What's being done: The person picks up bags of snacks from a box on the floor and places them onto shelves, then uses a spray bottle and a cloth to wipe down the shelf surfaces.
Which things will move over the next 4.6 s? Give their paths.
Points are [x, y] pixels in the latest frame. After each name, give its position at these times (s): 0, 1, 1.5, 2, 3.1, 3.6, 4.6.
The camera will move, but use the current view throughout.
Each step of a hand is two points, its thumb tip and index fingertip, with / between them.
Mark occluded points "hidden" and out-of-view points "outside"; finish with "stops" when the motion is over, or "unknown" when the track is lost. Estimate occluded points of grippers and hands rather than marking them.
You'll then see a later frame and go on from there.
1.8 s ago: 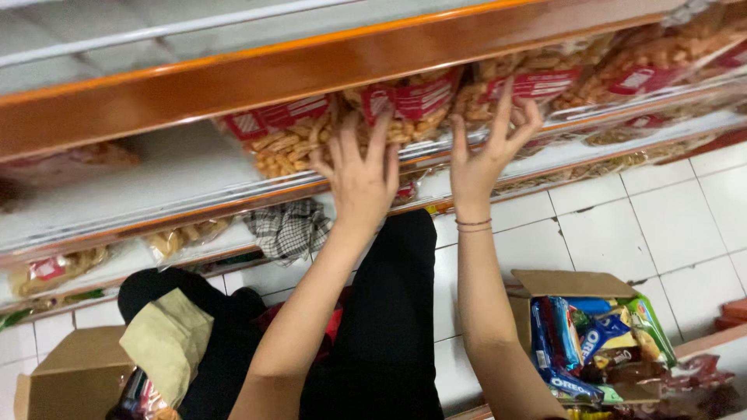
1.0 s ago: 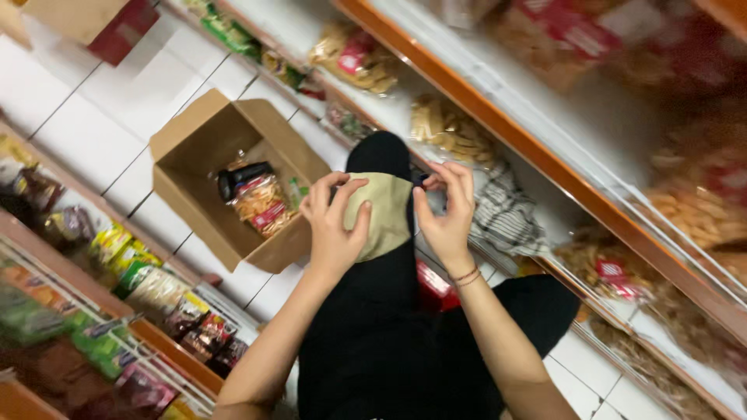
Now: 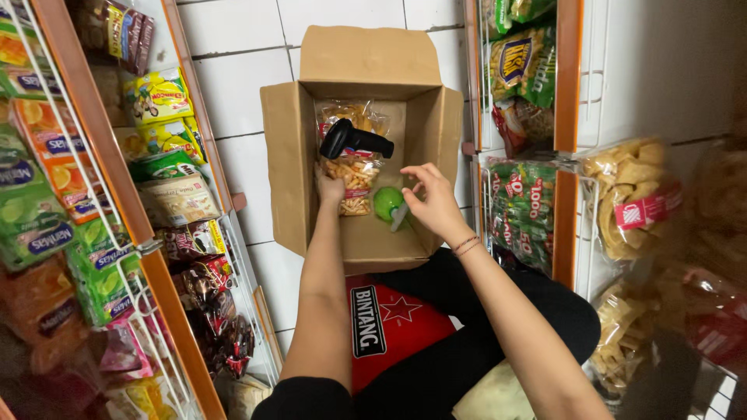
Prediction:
clear bag of stick snacks with red label: [353, 182] [424, 229] outside outside outside outside outside
left hand: [345, 170]/[321, 157] [426, 210]/[419, 188] outside outside outside outside outside
right hand: [405, 193]/[402, 175] [457, 303]/[498, 221] outside outside outside outside outside

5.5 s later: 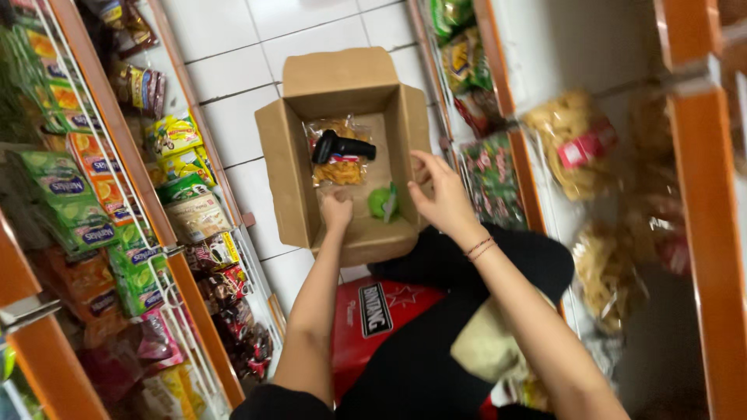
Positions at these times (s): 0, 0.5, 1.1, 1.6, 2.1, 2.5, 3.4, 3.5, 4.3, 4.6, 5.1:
clear bag of orange chips with red label: [340, 152] [343, 153] [350, 154] [383, 187] [522, 304] outside outside outside outside outside outside
pale green folded cloth: [493, 338] [493, 338] [493, 338] [493, 338] [493, 338] [528, 348] outside outside outside outside outside
left hand: [345, 194]/[339, 184] [330, 173]/[309, 162] [350, 166]/[341, 163] [366, 208]/[365, 190] [486, 258]/[488, 260] [566, 371]/[558, 337] outside outside outside outside outside
right hand: [413, 184]/[412, 153] [389, 170]/[387, 137] [392, 171]/[389, 143] [398, 166]/[414, 143] [603, 321]/[595, 291] outside outside outside outside outside outside

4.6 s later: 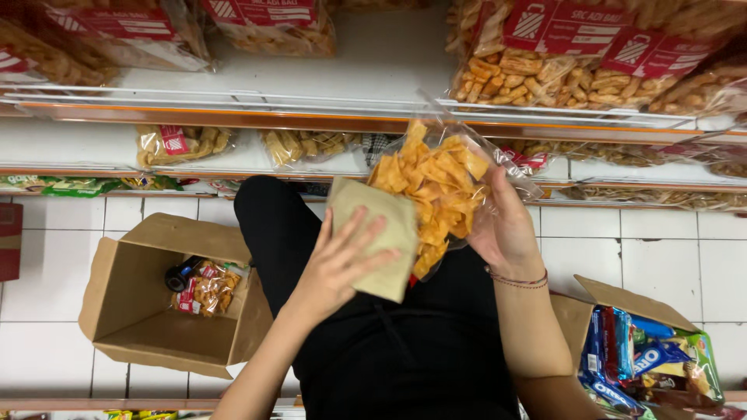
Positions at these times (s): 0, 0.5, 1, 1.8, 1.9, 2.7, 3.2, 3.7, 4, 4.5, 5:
clear bag of orange chips with red label: [438, 192] [408, 207] [365, 202] [398, 219] [415, 219] [493, 217] [487, 204] [499, 203] [477, 216] [501, 203] [479, 249]
pale green folded cloth: [373, 238] [391, 192] [390, 251] [288, 252] [292, 247] stops
black and white checkered cloth: [378, 148] [378, 148] [378, 148] [378, 148] [378, 148] [440, 185] [441, 216] [407, 223] [404, 215] [448, 248] [434, 195]
left hand: [370, 262]/[393, 240] [422, 230]/[429, 181] [415, 302]/[430, 265] [277, 246]/[225, 227] [283, 233]/[235, 207] [433, 218]/[436, 195] [466, 261]/[461, 216] [412, 276]/[401, 216] [402, 244]/[408, 213] [462, 287]/[470, 278] [462, 260]/[467, 204]
right hand: [501, 167]/[458, 144] [434, 241]/[402, 198] [449, 182]/[408, 150] [475, 176]/[443, 151] [496, 180]/[462, 156] [540, 206]/[508, 190] [513, 211]/[463, 192] [587, 206]/[550, 165] [560, 220]/[547, 167] [550, 228]/[500, 186] [472, 237]/[451, 215]

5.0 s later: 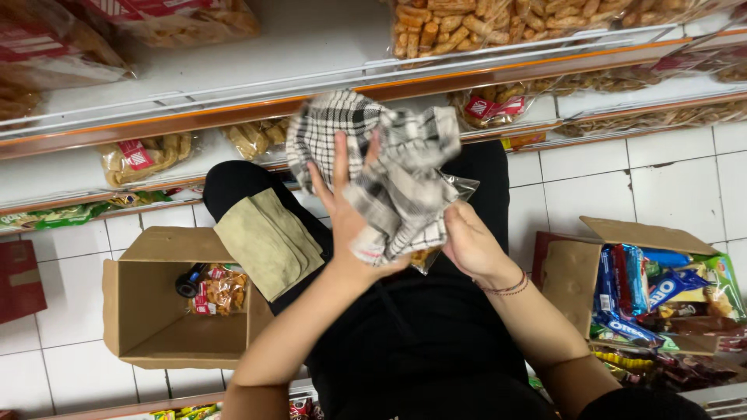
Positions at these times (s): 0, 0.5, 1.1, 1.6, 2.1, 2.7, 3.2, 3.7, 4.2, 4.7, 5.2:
clear bag of orange chips with red label: [434, 222] [438, 213] [471, 203] [433, 204] [263, 167] [158, 22] [173, 23] [186, 14] stops
clear bag of orange chips with red label: [218, 291] [218, 291] [218, 291] [218, 291] [218, 291] [218, 291] [218, 291] [218, 291] [218, 291] [217, 290] [167, 316]
black and white checkered cloth: [376, 173] [373, 160] [365, 144] [355, 151] stops
left hand: [420, 235]/[412, 176] [396, 195]/[394, 178] [365, 155]/[372, 132] [380, 172]/[367, 135] [246, 233]/[198, 176] [106, 82]/outside [125, 82]/[63, 40] [156, 272]/[135, 267] [225, 306]/[234, 301] [219, 304]/[225, 302] [179, 334]/[182, 336]
right hand: [431, 208]/[411, 186] [475, 197]/[437, 171] [539, 189]/[508, 161] [501, 181]/[467, 154] [304, 228]/[304, 149] [211, 68]/[219, 21] [228, 67]/[238, 46] [108, 210]/[78, 195] [130, 317]/[115, 315] [171, 293]/[165, 291] [156, 301]/[154, 276]

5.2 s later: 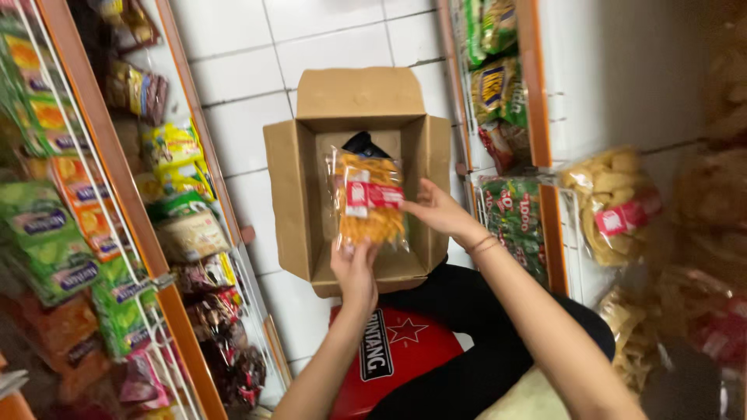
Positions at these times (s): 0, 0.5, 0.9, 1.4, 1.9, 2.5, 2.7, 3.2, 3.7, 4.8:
clear bag of orange chips with red label: [369, 198] [552, 287] outside outside outside outside stops
clear bag of orange chips with red label: hidden [358, 185] [358, 185] [358, 185] [358, 185] [358, 185] [358, 185] [358, 185] [353, 183] [488, 251]
left hand: [363, 242]/[353, 232] [466, 347]/[471, 275] outside outside outside outside outside [373, 225]/[356, 207] [351, 201]/[327, 198] [449, 318]/[449, 269]
right hand: [402, 206]/[420, 181] [538, 346]/[603, 270] outside outside outside outside outside [497, 228]/[498, 205] [424, 191]/[419, 172] [509, 307]/[513, 247]

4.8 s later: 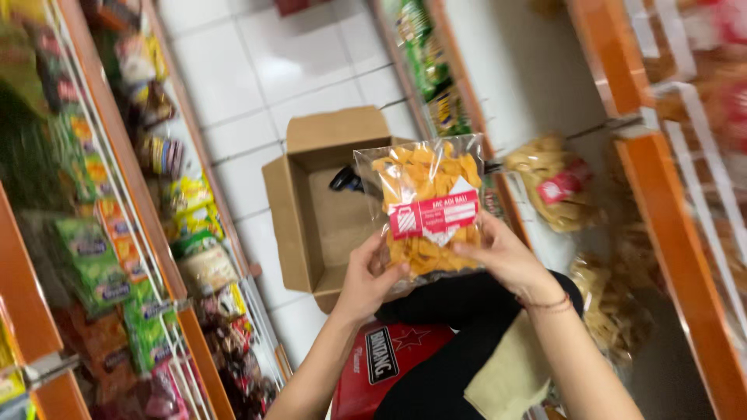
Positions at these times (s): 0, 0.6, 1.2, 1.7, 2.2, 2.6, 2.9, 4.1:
clear bag of orange chips with red label: [430, 210] outside outside outside outside outside stops
black and white checkered cloth: outside outside outside outside outside outside outside [554, 366]
left hand: [408, 266]/[404, 230] outside outside outside outside outside outside [513, 356]/[493, 307]
right hand: [453, 249]/[451, 207] outside outside outside outside outside outside [574, 412]/[585, 384]

